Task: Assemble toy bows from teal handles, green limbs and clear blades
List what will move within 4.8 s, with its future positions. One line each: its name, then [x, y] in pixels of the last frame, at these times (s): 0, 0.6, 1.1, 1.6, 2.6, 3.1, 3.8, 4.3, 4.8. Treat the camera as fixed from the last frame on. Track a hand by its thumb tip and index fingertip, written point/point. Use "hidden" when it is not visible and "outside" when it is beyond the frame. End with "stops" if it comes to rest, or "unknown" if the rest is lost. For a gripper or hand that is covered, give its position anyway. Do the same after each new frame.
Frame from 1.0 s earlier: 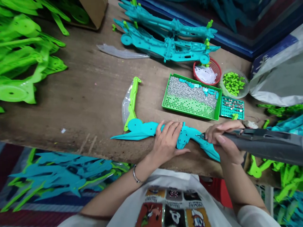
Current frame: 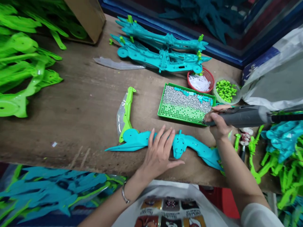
grey electric screwdriver: [239, 141] [250, 124] [224, 142] [229, 140] [242, 137] [227, 181] [230, 130] [200, 106] [204, 111]
left hand: [184, 161]/[176, 131] [182, 160]/[175, 134] [182, 159]/[174, 134] [183, 160]/[174, 134] [183, 161]/[174, 134] [183, 161]/[175, 134] [188, 168]/[182, 141] [181, 156]/[188, 145] [183, 158]/[188, 148]

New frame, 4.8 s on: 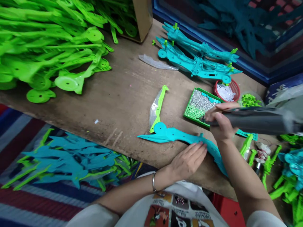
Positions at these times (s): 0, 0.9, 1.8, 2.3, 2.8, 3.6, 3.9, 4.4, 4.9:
grey electric screwdriver: [251, 120] [240, 134] [230, 110] [212, 137] [219, 129] [220, 108] [241, 117] [222, 122] [205, 126]
right hand: [217, 114]/[220, 109] [202, 132]/[202, 124] [205, 109]/[208, 104] [179, 136]/[182, 130] [193, 123]/[193, 114] [197, 104]/[199, 103] [204, 111]/[202, 115] unknown

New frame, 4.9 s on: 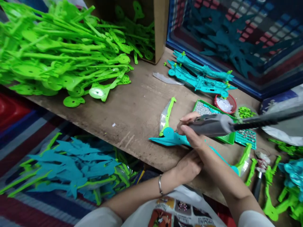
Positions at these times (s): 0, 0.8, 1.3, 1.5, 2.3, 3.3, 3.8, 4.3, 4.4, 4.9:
grey electric screwdriver: [209, 125] [248, 133] stops
teal toy bow with green limbs: [201, 145] [199, 146] [197, 150] [199, 151] [203, 153] [207, 150] [214, 149] [200, 155] [196, 160] [183, 175]
left hand: [202, 165]/[206, 160] [208, 157]/[210, 143] [205, 158]/[207, 145] [208, 162]/[210, 148] [210, 165]/[217, 161] [204, 165]/[209, 143] [165, 139]/[170, 131] [165, 146]/[177, 136] [168, 149]/[184, 139] [157, 167]/[174, 162]
right hand: [183, 126]/[183, 120] [229, 106]/[227, 104] [232, 103]/[229, 104] [249, 128]/[248, 126] [222, 162]/[221, 163] [235, 182]/[236, 177] [246, 183]/[254, 179] [226, 191]/[227, 192] [222, 199]/[222, 199] [258, 185]/[266, 179]

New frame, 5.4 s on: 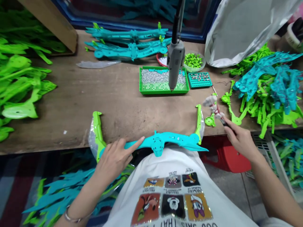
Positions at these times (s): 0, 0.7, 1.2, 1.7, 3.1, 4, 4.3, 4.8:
teal toy bow with green limbs: [158, 143] [158, 147] [161, 149] [156, 152] [148, 121] [145, 115] [133, 116] [138, 116]
hammer with cloth-wrapped head: [219, 115] [223, 137] [191, 116] [127, 137] [220, 89] [218, 92] stops
left hand: [128, 152]/[142, 139] [128, 157]/[142, 144] [136, 153]/[149, 142] [139, 150]/[149, 143] [128, 126]/[133, 111] [180, 131]/[178, 124] [171, 125]/[171, 123] [168, 127]/[170, 127]
right hand: [225, 129]/[223, 118] [223, 150]/[223, 138] [198, 133]/[195, 120] [139, 138]/[123, 133] [216, 98]/[217, 88] [192, 121]/[188, 113] [184, 126]/[181, 118] [184, 124]/[180, 117]

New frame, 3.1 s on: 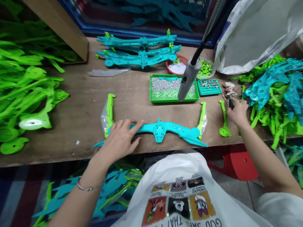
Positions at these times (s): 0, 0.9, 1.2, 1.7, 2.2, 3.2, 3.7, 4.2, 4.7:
teal toy bow with green limbs: [159, 131] [158, 126] [146, 127] [149, 125] [145, 127] [147, 142] [148, 149] [118, 175] [125, 187]
left hand: [140, 136]/[145, 121] [194, 143]/[191, 135] [185, 138]/[183, 134] [181, 140]/[182, 138] [106, 138]/[111, 138] [96, 151]/[105, 143] [86, 158]/[97, 144] [110, 182]/[56, 196] [126, 194]/[120, 183]
right hand: [227, 107]/[228, 97] [204, 132]/[200, 123] [197, 138]/[193, 129] [195, 134]/[191, 127] [132, 130]/[123, 119] [108, 134]/[86, 121] [169, 153]/[168, 148] [151, 171]/[146, 164] [134, 183]/[134, 177]

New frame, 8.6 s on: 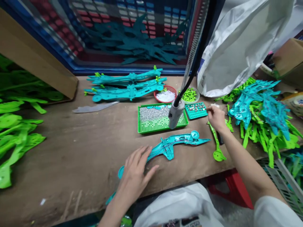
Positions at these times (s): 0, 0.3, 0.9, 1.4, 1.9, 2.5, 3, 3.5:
left hand: [154, 165]/[151, 148] [160, 159]/[156, 145] [157, 156]/[158, 147] [156, 158]/[157, 147] [155, 164]/[160, 152] [156, 162]/[158, 152] [157, 162]/[158, 151] [156, 162]/[157, 149]
right hand: [209, 113]/[205, 110] [207, 110]/[204, 108] [204, 110]/[203, 109] [194, 124]/[192, 123] [183, 141]/[179, 142] [198, 110]/[197, 110] [184, 135]/[183, 135] [183, 140]/[180, 140]

